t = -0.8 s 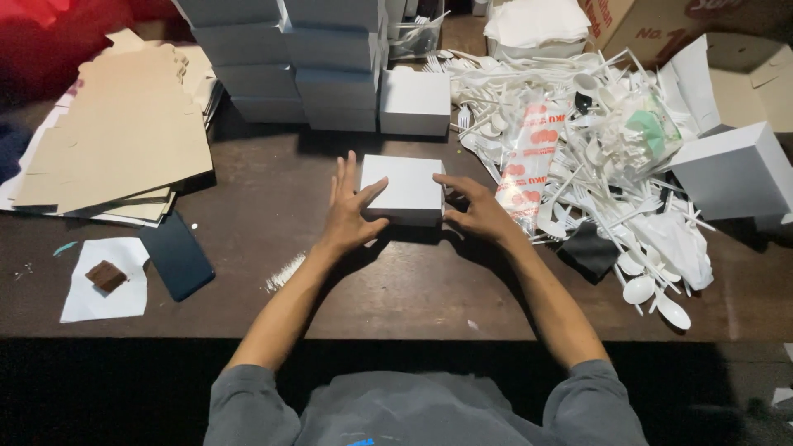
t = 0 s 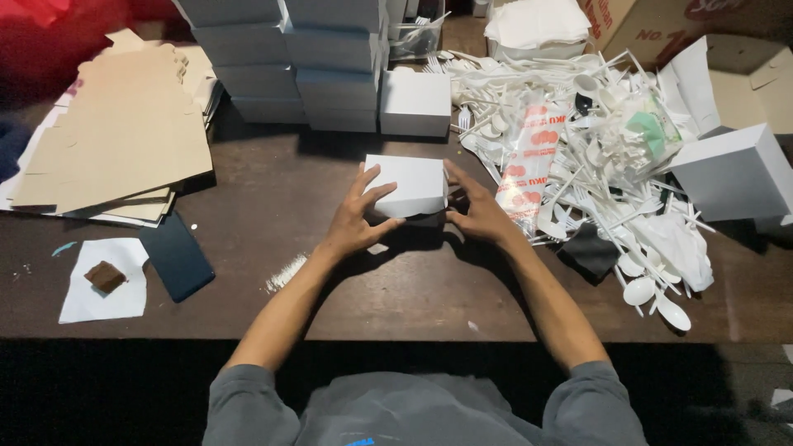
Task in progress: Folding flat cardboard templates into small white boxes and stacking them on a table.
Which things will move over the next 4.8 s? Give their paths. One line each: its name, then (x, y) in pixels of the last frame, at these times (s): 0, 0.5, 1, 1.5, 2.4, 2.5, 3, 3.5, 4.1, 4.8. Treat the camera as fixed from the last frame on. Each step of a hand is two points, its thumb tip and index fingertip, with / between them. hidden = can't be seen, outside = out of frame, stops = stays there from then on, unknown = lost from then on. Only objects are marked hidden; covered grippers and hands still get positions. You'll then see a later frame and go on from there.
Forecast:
small white cardboard box: (406, 188) (402, 176) (404, 176) (399, 174) (407, 176) (403, 176) (403, 175) (402, 163) (415, 138) (415, 145)
left hand: (402, 226)/(399, 188) (399, 215)/(392, 177) (414, 206)/(402, 180) (431, 208)/(448, 174) (388, 155)/(380, 133) (386, 174)/(370, 147) (400, 210)/(394, 168) (388, 194)/(362, 153) (395, 186)/(378, 149) (388, 178)/(385, 144)
right hand: (446, 214)/(443, 157) (439, 197)/(434, 192) (441, 200)/(435, 196) (440, 198)/(435, 198) (432, 162)/(450, 137) (417, 163)/(435, 139) (407, 202)/(413, 162) (419, 186)/(420, 165) (428, 159)/(433, 144) (427, 120)/(439, 107)

